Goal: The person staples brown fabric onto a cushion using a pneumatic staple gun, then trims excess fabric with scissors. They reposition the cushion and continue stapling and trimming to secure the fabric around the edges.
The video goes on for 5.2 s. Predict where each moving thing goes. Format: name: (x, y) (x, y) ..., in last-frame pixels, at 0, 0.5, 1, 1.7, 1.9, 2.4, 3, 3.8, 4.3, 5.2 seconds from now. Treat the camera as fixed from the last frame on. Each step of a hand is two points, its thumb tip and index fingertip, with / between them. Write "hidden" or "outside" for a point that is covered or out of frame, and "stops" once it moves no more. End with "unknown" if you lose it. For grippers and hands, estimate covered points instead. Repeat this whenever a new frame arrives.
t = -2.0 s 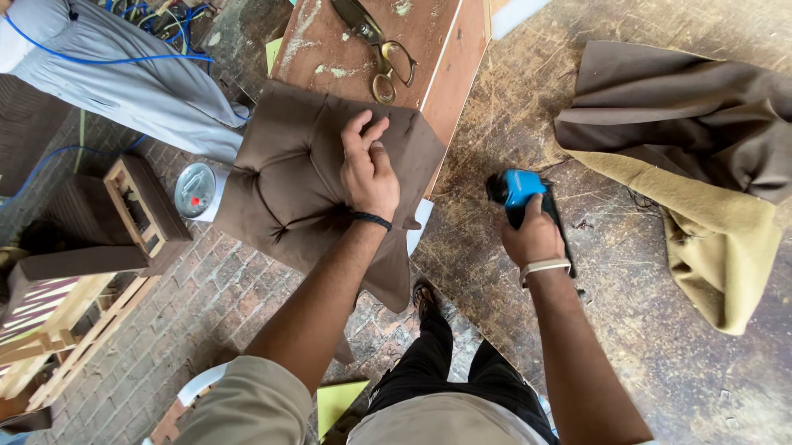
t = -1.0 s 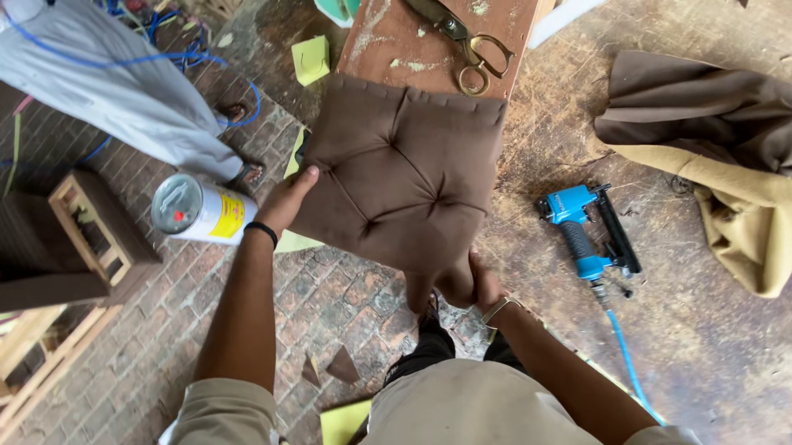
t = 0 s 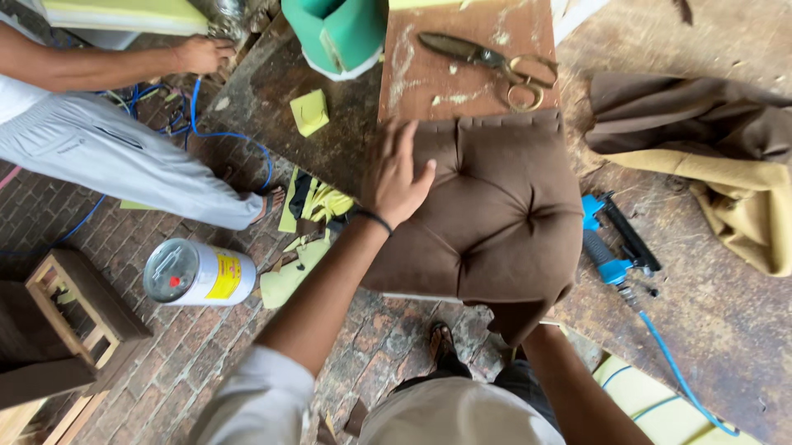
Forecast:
large brass-handled scissors: (497, 63) (498, 66) (689, 209) (736, 206) stops
wooden chair frame with brown tufted cushion: (473, 161) (471, 140) (471, 140) (471, 140) (473, 153) (482, 149) (489, 144) (493, 165) (488, 185) (501, 174)
left hand: (429, 163)/(410, 119) (519, 67)/(526, 70) (689, 221)/(724, 225) (529, 168)/(521, 131) (454, 147)/(416, 121) (424, 122)/(381, 112) (419, 117)/(394, 130) (419, 126)/(442, 126) (397, 187)/(409, 142) (494, 277)/(480, 197)
right hand: (518, 254)/(498, 251) (561, 297)/(558, 296) (706, 237)/(678, 217) (560, 220)/(557, 211) (549, 203)/(539, 207) (527, 248)/(508, 255) (531, 255)/(506, 259) (520, 265)/(592, 262) (514, 312)/(525, 305) (491, 286)/(498, 301)

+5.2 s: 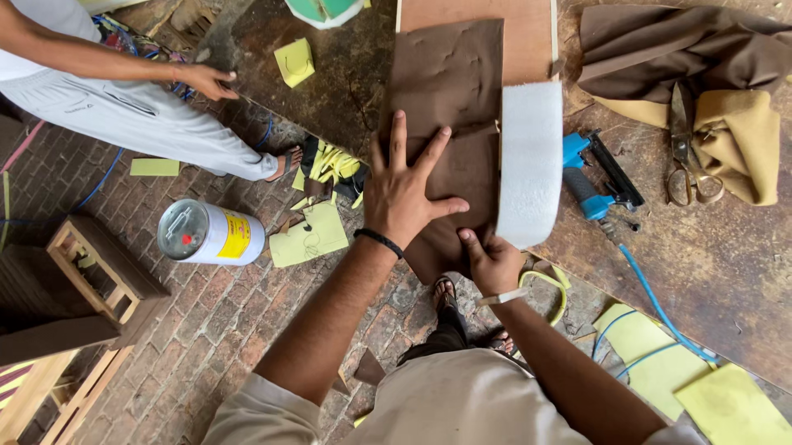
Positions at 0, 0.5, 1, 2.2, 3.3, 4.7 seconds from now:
blue pneumatic staple gun: (594, 177) (592, 164) (601, 221) (482, 219) (596, 202) (564, 235)
left hand: (465, 214)/(447, 131) (462, 218)/(458, 130) (458, 216)/(447, 124) (458, 212)/(434, 117) (456, 178)/(429, 106) (405, 210)/(426, 156)
right hand: (463, 232)/(470, 249) (560, 205)/(575, 180) (574, 232)/(598, 217) (465, 242)/(477, 242) (576, 231)/(613, 199) (463, 220)/(478, 203)

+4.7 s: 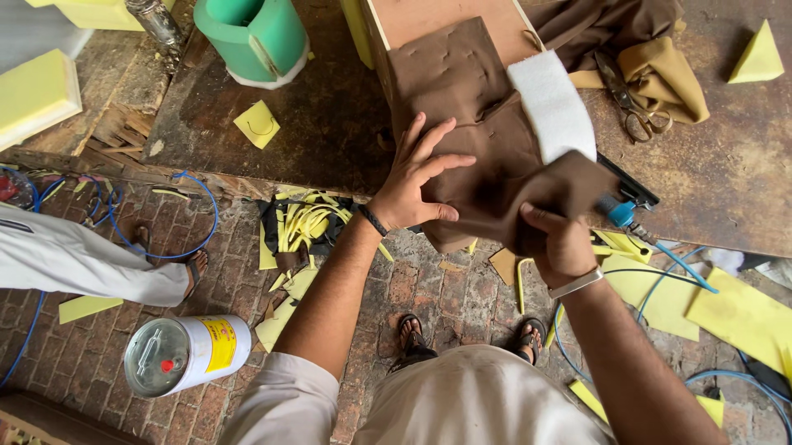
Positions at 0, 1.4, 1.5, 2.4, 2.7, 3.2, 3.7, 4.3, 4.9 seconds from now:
blue pneumatic staple gun: (622, 198) (622, 198) (622, 198) (622, 198) (622, 198) (593, 185) (658, 274) (536, 227) (541, 223)
left hand: (461, 221)/(470, 164) (491, 187)/(477, 176) (492, 184)/(478, 173) (489, 194)/(473, 149) (485, 182)/(462, 119) (476, 184)/(451, 120) (481, 184)/(459, 119) (479, 190)/(458, 125) (473, 182)/(453, 123)
right hand: (525, 208)/(525, 191) (590, 176)/(606, 185) (599, 188)/(622, 187) (505, 184)/(527, 178) (513, 187)/(525, 180) (573, 219)/(596, 191) (621, 305)/(626, 304) (518, 261)/(514, 245) (524, 260)/(531, 259)

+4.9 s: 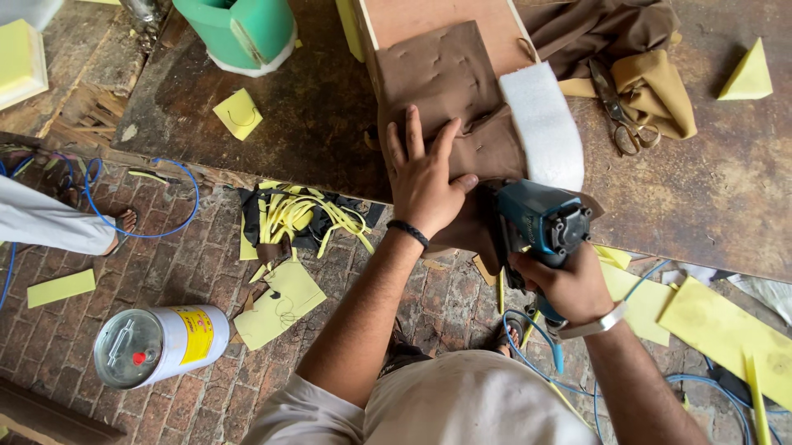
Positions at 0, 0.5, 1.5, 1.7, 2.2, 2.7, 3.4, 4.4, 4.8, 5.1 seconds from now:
blue pneumatic staple gun: (540, 227) (587, 212) (608, 195) (601, 206) (601, 206) (601, 206) (601, 206) (590, 213) (536, 276) (502, 258)
left hand: (474, 182)/(458, 120) (446, 155)/(450, 138) (444, 220)/(443, 197) (444, 241)/(442, 220) (449, 228)/(459, 216) (458, 227)/(462, 210) (463, 242)/(463, 183) (465, 217)/(470, 180) (471, 207)/(478, 171) (465, 209)/(478, 173)
right hand: (519, 264)/(526, 263) (582, 238)/(601, 213) (595, 210)/(600, 184) (531, 271)/(532, 241) (476, 249)/(518, 217) (482, 221)/(483, 213) (470, 218)/(478, 216) (559, 229)/(595, 212) (511, 299)/(526, 273) (475, 277)/(476, 262)

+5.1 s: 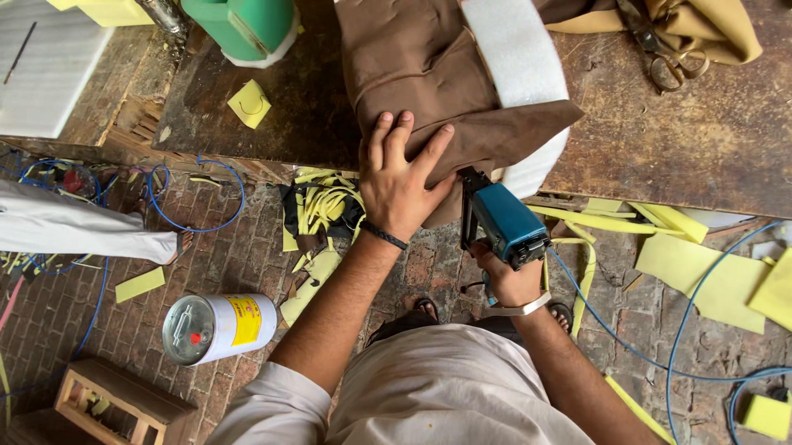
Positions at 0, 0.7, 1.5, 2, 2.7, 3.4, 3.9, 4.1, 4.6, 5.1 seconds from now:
blue pneumatic staple gun: (500, 222) (489, 221) (495, 221) (494, 225) (525, 246) (512, 216) (612, 254) (643, 268) (689, 274) (705, 276)
left hand: (449, 173)/(447, 128) (453, 164)/(450, 127) (453, 168)/(449, 127) (452, 168)/(447, 127) (453, 174)/(447, 135) (389, 147)/(411, 116) (478, 205)/(492, 204) (518, 213)/(537, 226) (585, 245)/(604, 239) (617, 287)/(633, 223)
right hand: (480, 249)/(480, 233) (472, 244)/(483, 245) (477, 248)/(487, 246) (473, 250)/(483, 246) (499, 272)/(504, 253) (495, 249)/(502, 232) (592, 287)/(578, 236) (634, 302)/(612, 248) (666, 310)/(644, 254) (683, 307)/(667, 255)

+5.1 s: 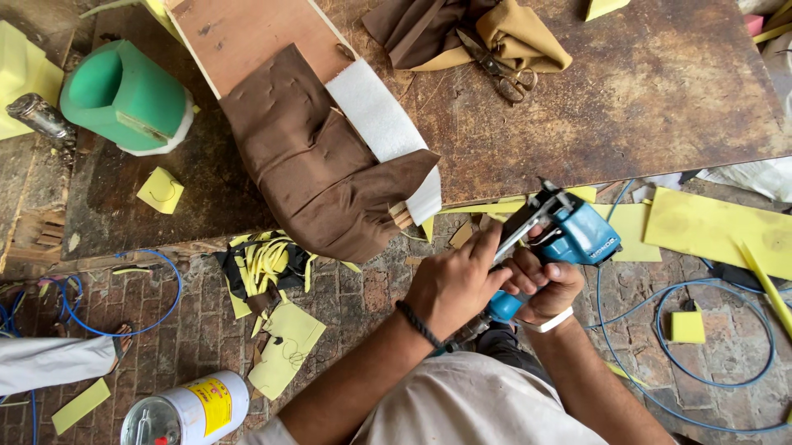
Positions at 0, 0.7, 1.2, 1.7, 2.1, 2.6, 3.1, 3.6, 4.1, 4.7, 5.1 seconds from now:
blue pneumatic staple gun: (551, 245) (530, 245) (498, 218) (438, 239) (429, 232) (429, 230) (437, 248) (421, 232) (425, 239) (446, 229) (510, 195)
left hand: (504, 270)/(496, 217) (461, 255)/(475, 234) (428, 202)/(424, 193) (421, 182)/(452, 124) (423, 187)/(452, 126) (420, 189)/(450, 127) (417, 193)/(446, 131) (417, 196)/(447, 134) (418, 196)/(447, 137) (415, 149)/(428, 114) (430, 144)/(434, 135)
right hand: (555, 271)/(533, 234) (539, 264)/(512, 233) (474, 250)/(473, 222) (421, 270)/(434, 278) (421, 264)/(423, 253) (424, 265)/(435, 269) (424, 277)/(432, 241) (415, 271)/(422, 245) (415, 278)/(424, 244) (437, 268)/(446, 242) (510, 220)/(518, 200)

